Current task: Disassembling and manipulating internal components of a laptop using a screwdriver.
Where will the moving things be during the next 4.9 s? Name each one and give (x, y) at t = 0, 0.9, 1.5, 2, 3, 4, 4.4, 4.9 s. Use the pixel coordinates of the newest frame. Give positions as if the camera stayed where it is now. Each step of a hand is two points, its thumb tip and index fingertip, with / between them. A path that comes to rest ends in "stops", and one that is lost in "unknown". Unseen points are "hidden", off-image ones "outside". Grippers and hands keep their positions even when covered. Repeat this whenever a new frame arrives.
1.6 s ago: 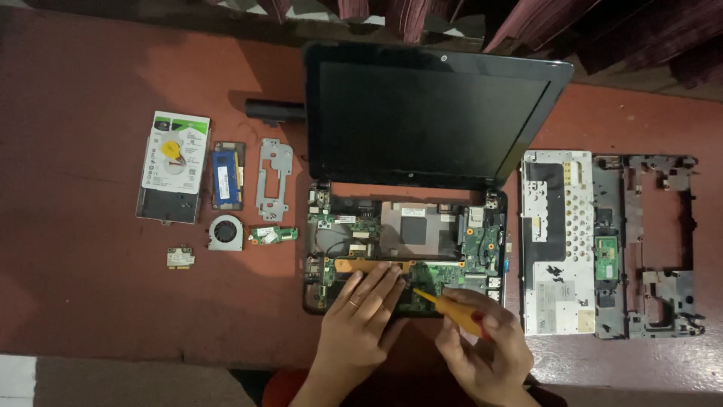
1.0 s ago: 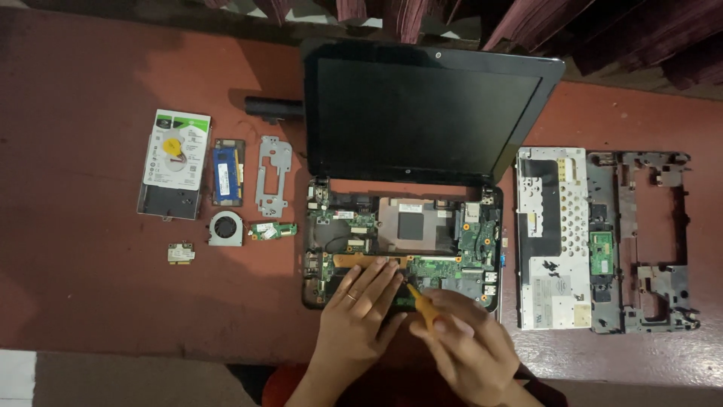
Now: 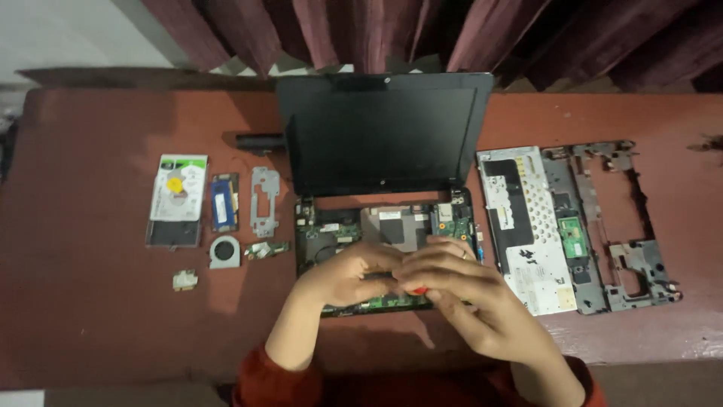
yellow screwdriver with red cap: (411, 287) (405, 281) (405, 294) (402, 294) (409, 282) (438, 284) (423, 284) (413, 265)
left hand: (407, 290)/(418, 288) (406, 296)/(421, 273) (412, 301)/(408, 288) (408, 298)/(413, 289) (402, 292)/(419, 283) (391, 292)/(388, 273) (336, 290)/(342, 288) (168, 279)/(174, 270)
right hand: (429, 293)/(398, 282) (409, 305)/(388, 252) (405, 312)/(389, 282) (403, 307)/(387, 285) (417, 304)/(401, 263) (444, 294)/(449, 284) (438, 295)/(447, 285) (465, 236)/(423, 245)

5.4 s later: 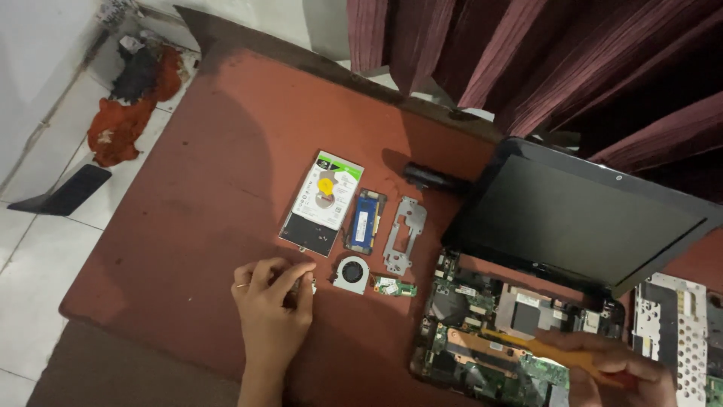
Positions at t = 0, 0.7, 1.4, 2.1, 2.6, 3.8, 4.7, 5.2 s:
yellow screwdriver with red cap: (563, 357) (585, 362) (605, 368) outside outside outside (542, 405) (545, 399)
left hand: (306, 275)/(313, 267) (309, 276)/(312, 267) (279, 282)/(304, 267) (306, 301)/(285, 282) (337, 314)/(320, 292) (472, 382)/(474, 357) (470, 386)/(472, 354) (518, 393)/(514, 403)
right hand: (630, 365)/(595, 355) (667, 362)/(612, 368) (676, 375)/(647, 370) outside outside outside/(567, 397) (503, 390)/(563, 394) outside

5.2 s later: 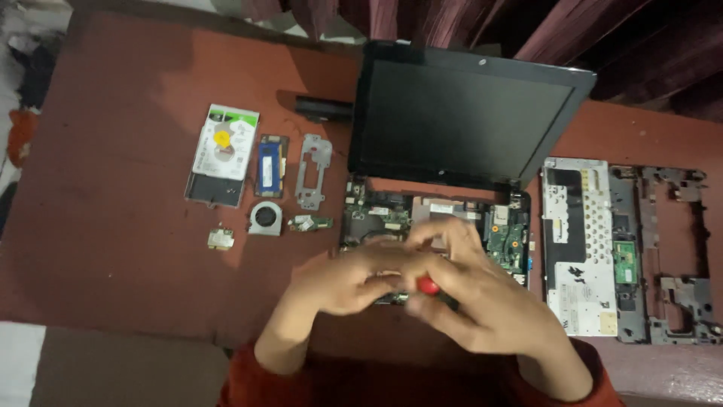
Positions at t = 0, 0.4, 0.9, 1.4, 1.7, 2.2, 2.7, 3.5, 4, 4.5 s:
yellow screwdriver with red cap: (424, 282) (423, 286) (424, 285) (417, 271) (413, 270) (434, 272) (437, 267) (432, 278) (446, 286) (466, 289)
left hand: (408, 284)/(407, 294) (440, 287)/(454, 257) (423, 286)/(424, 270) (419, 288)/(425, 271) (410, 288)/(421, 267) (421, 275)/(436, 254) (434, 280)/(438, 262) (430, 279)/(436, 259) (403, 291)/(404, 253) (397, 275)/(394, 270)
right hand: (407, 300)/(411, 292) (421, 311)/(400, 279) (425, 302)/(412, 273) (427, 287)/(408, 252) (414, 289)/(406, 258) (436, 291)/(423, 262) (445, 274)/(433, 255) (431, 292)/(415, 268) (459, 307)/(445, 275) (484, 302)/(479, 299)

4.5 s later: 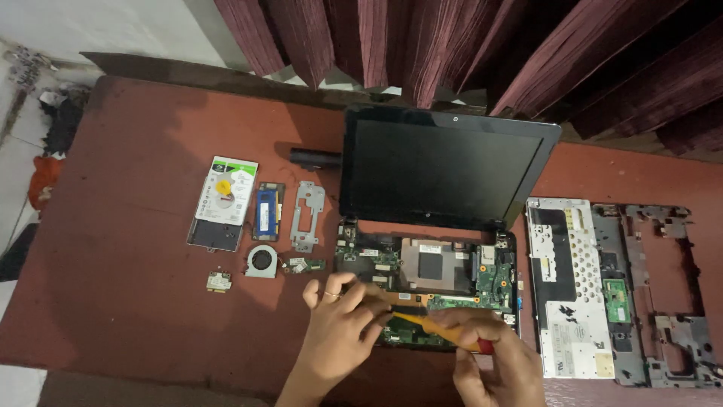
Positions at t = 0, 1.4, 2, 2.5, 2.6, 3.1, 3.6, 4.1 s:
yellow screwdriver with red cap: (447, 331) (445, 300) (427, 313) (419, 304) (417, 305) (406, 311) (394, 316) (411, 319)
left hand: (388, 315)/(385, 310) (210, 265)/(218, 259) (373, 325)/(374, 311) (370, 317)/(373, 303) (368, 316)/(372, 302) (369, 314)/(371, 303) (360, 317)/(363, 297) (407, 313)/(436, 296)
right hand: (465, 345)/(459, 342) (463, 312)/(460, 293) (413, 318)/(424, 295) (404, 306)/(424, 295) (403, 306)/(419, 297) (390, 316)/(376, 305) (366, 340)/(363, 324) (422, 326)/(398, 303)

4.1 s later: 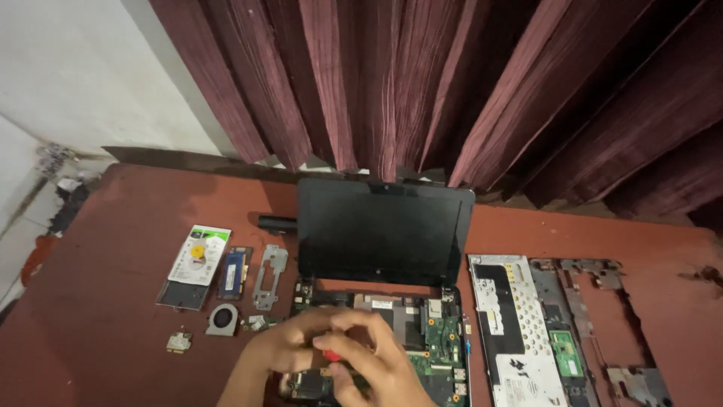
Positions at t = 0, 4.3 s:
yellow screwdriver with red cap: (330, 353) (317, 336)
left hand: (328, 349)/(361, 336) (307, 353)/(312, 347)

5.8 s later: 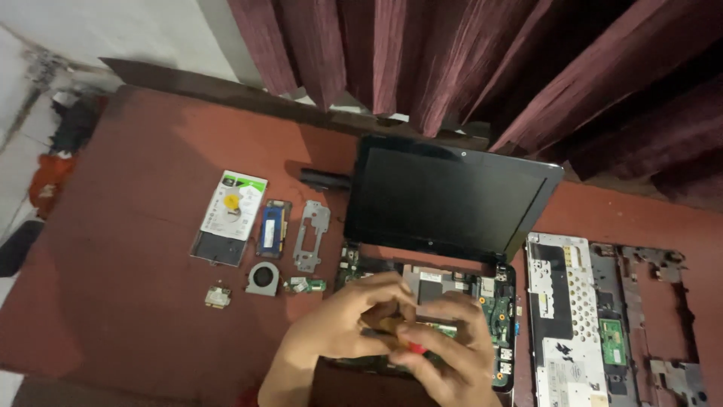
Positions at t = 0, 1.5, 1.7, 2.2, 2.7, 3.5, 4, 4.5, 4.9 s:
yellow screwdriver with red cap: (403, 341) (455, 332) (481, 330) (508, 340) (454, 331) (439, 317) (397, 346) (389, 343) (383, 348)
left hand: (413, 341)/(411, 324) (375, 319)/(371, 319) (374, 319)/(372, 314) (376, 312)/(370, 314) (212, 309)/(212, 306) (203, 282)/(205, 283) (235, 319)/(241, 315) (357, 362)/(357, 331) (357, 359)/(357, 328)
right hand: (394, 355)/(403, 326) (465, 349)/(465, 324) (493, 349)/(496, 335) (524, 355)/(525, 345) (475, 344)/(476, 338) (481, 307)/(457, 308) (403, 360)/(401, 334) (386, 351)/(386, 372) (383, 351)/(380, 379)

